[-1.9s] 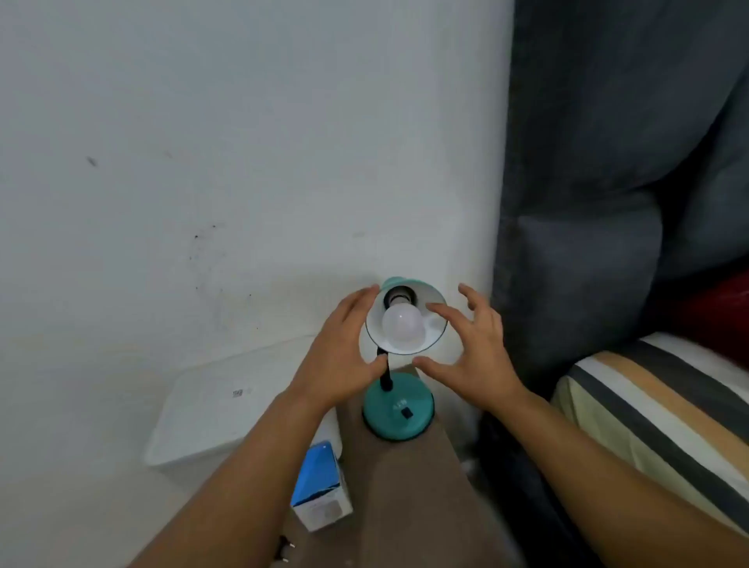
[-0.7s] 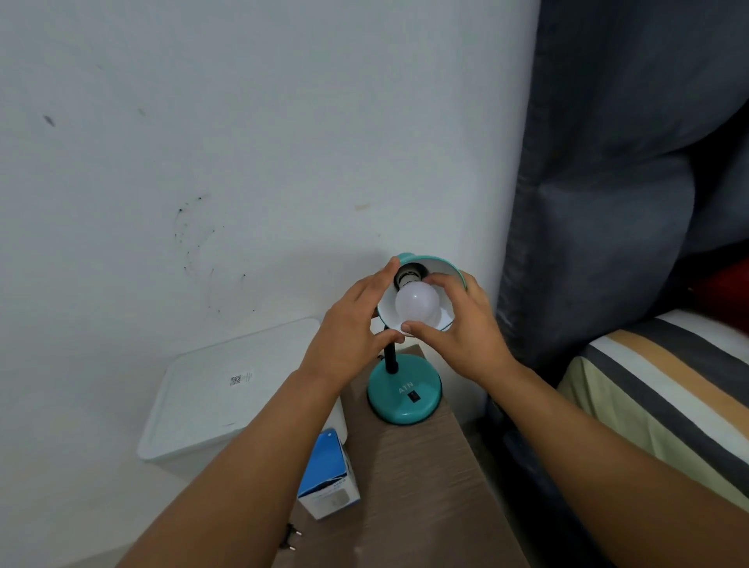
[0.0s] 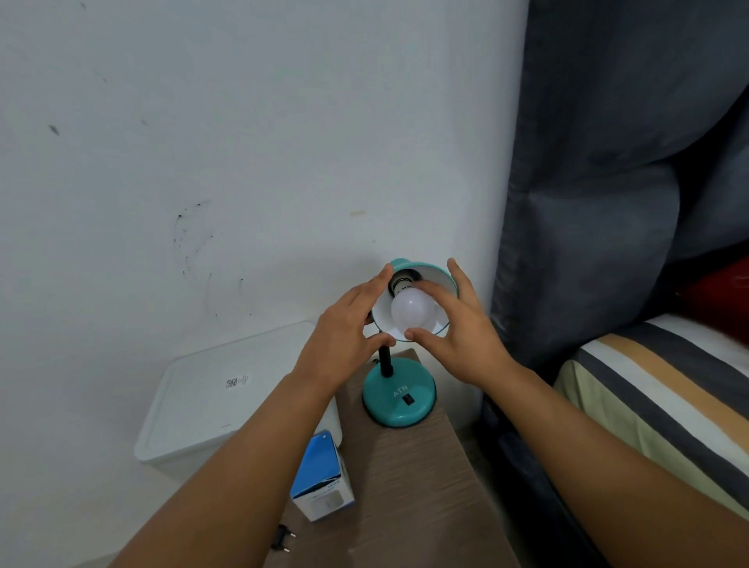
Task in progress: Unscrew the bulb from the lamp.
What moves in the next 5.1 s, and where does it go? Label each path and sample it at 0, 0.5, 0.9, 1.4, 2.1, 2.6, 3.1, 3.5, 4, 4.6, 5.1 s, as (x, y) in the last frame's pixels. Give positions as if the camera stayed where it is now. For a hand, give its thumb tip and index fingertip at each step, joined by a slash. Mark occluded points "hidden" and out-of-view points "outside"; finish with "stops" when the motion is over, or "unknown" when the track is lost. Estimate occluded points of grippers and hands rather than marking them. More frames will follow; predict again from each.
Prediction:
right hand: (404, 329)/(415, 280) (408, 331)/(411, 281) (402, 332)/(410, 283) (403, 335)/(406, 288) (399, 337)/(423, 279) (397, 334)/(423, 280) (397, 333)/(424, 281) (395, 331)/(427, 278) (397, 327)/(430, 283) (398, 325)/(421, 280) (402, 327)/(423, 282)

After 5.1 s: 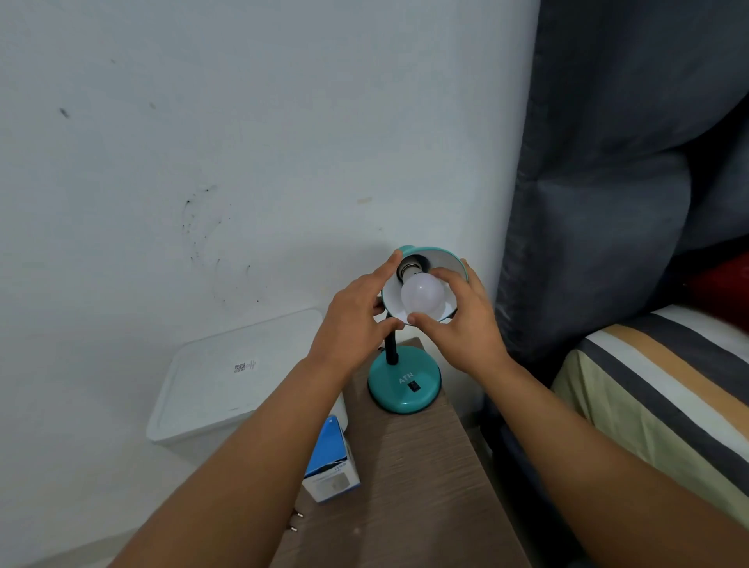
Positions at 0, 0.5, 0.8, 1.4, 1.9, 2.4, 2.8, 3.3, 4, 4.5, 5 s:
white light bulb: (423, 293) (424, 293) (421, 294) (421, 294) (421, 294) (421, 294) (421, 294) (422, 295) (426, 296) (458, 319) (470, 421)
left hand: (404, 322)/(396, 251) (405, 323)/(395, 253) (406, 320)/(397, 251) (404, 322)/(396, 251) (405, 322)/(394, 252) (406, 322)/(395, 252) (406, 321)/(394, 253) (404, 320)/(395, 251) (406, 321)/(394, 252) (404, 333)/(374, 265) (420, 451)/(392, 403)
right hand: (409, 314)/(430, 269) (412, 315)/(430, 266) (404, 312)/(437, 272) (408, 313)/(431, 270) (410, 313)/(431, 269) (408, 318)/(433, 266) (410, 315)/(429, 268) (410, 317)/(431, 272) (412, 317)/(432, 272) (449, 346)/(473, 296) (463, 451)/(479, 402)

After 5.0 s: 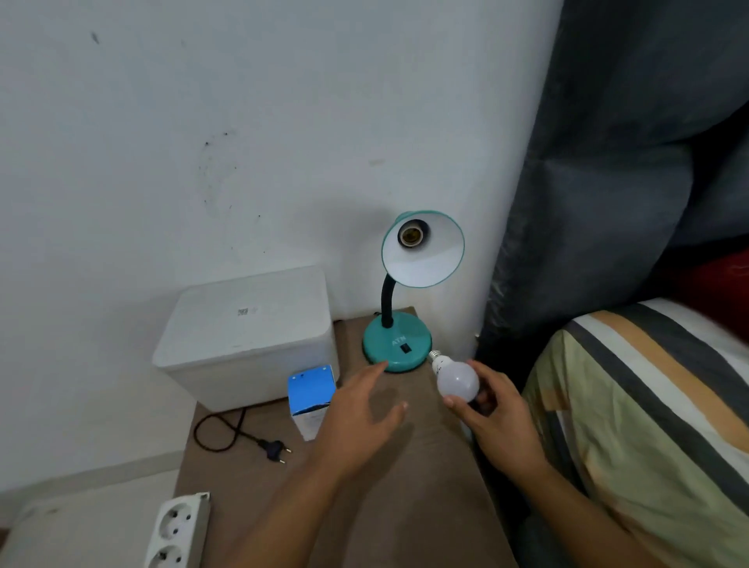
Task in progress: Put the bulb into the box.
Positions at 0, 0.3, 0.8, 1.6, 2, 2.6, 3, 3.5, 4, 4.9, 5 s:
white light bulb: (455, 378) (421, 386) (385, 380) (377, 386) stops
left hand: (406, 398)/(385, 355) (407, 435)/(383, 388) (409, 447)/(382, 401) (397, 456)/(381, 418) (322, 460)/(301, 427) (312, 419)/(302, 391) (307, 416)/(297, 388) (308, 412)/(276, 373) (310, 411)/(282, 357) (310, 410)/(275, 344) (309, 410)/(276, 343)
right hand: (445, 402)/(465, 362) (416, 410)/(430, 374) (382, 399)/(393, 365) (386, 399)/(399, 361) (369, 398)/(371, 368) (327, 401)/(328, 374) (326, 389)/(328, 368) (321, 357)/(325, 350) (318, 373)/(329, 350) (303, 400)/(325, 380) (299, 399)/(323, 379)

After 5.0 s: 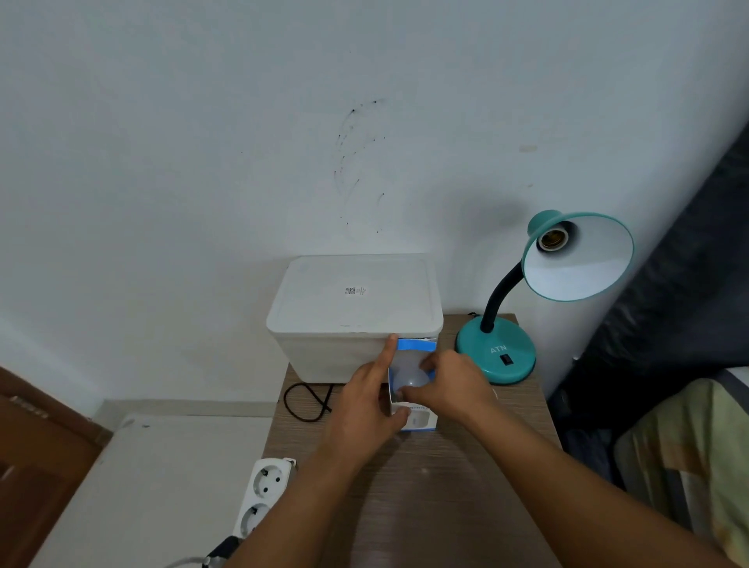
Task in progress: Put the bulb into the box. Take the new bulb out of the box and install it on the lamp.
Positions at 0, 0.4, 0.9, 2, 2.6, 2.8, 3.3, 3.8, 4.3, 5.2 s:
white light bulb: (408, 375) (415, 371) (444, 376) (505, 411) (614, 319) (623, 278) (587, 255) (570, 265) stops
left hand: (407, 405)/(384, 330) (409, 407)/(385, 330) (405, 405)/(387, 334) (408, 420)/(398, 381) (511, 342)/(502, 277) (543, 318)/(538, 215) (548, 288)/(564, 205) (542, 289)/(570, 207) stops
right hand: (397, 391)/(420, 375) (405, 379)/(423, 354) (436, 394)/(459, 360) (499, 431)/(524, 395) (584, 351)/(640, 304) (592, 310)/(644, 263) (561, 284)/(600, 244) (550, 299)/(582, 256) (553, 292)/(588, 244) (548, 292)/(585, 249)

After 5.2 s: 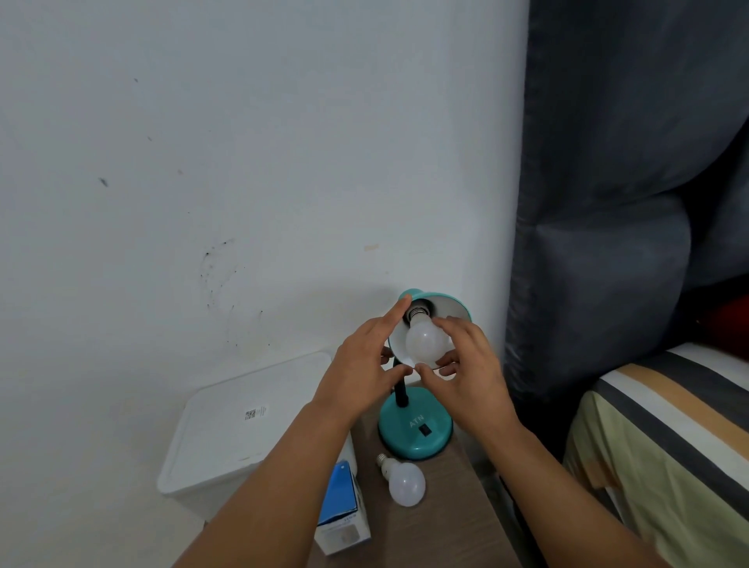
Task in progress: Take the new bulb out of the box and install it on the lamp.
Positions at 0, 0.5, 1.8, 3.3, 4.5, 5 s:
right hand: (416, 366)/(432, 321) (419, 351)/(442, 319) (422, 353)/(440, 312) (419, 359)/(433, 316) stops

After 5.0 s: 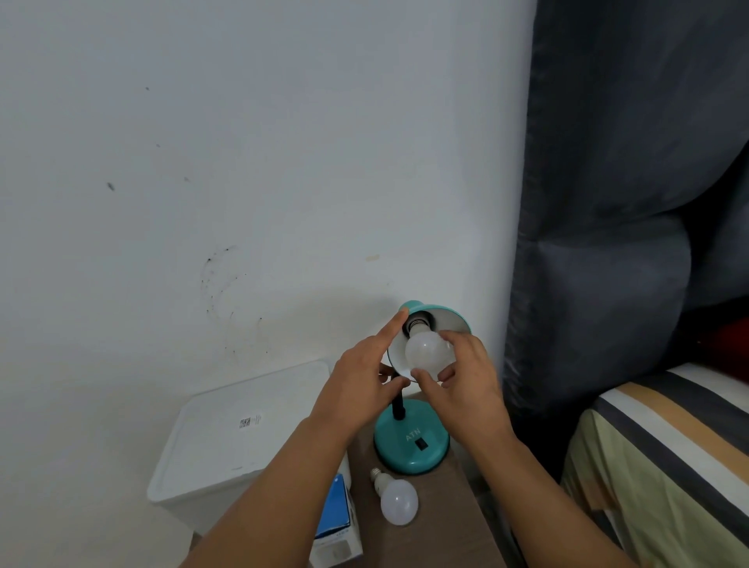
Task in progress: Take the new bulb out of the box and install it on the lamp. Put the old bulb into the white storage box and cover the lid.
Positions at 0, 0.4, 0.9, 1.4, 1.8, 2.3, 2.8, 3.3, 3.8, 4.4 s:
left hand: (410, 373)/(406, 307) (411, 373)/(406, 305) (413, 372)/(407, 304) (410, 372)/(406, 304) (410, 371)/(406, 305) (412, 372)/(407, 304) (411, 372)/(406, 305) (413, 369)/(410, 305) (400, 396)/(382, 319) (252, 437)/(230, 396)
right hand: (414, 371)/(437, 333) (414, 366)/(443, 333) (416, 375)/(441, 324) (415, 363)/(443, 336) (416, 359)/(443, 335) (414, 366)/(446, 321) (415, 369)/(435, 324) (415, 357)/(444, 341) (434, 385)/(458, 334) (312, 446)/(322, 392)

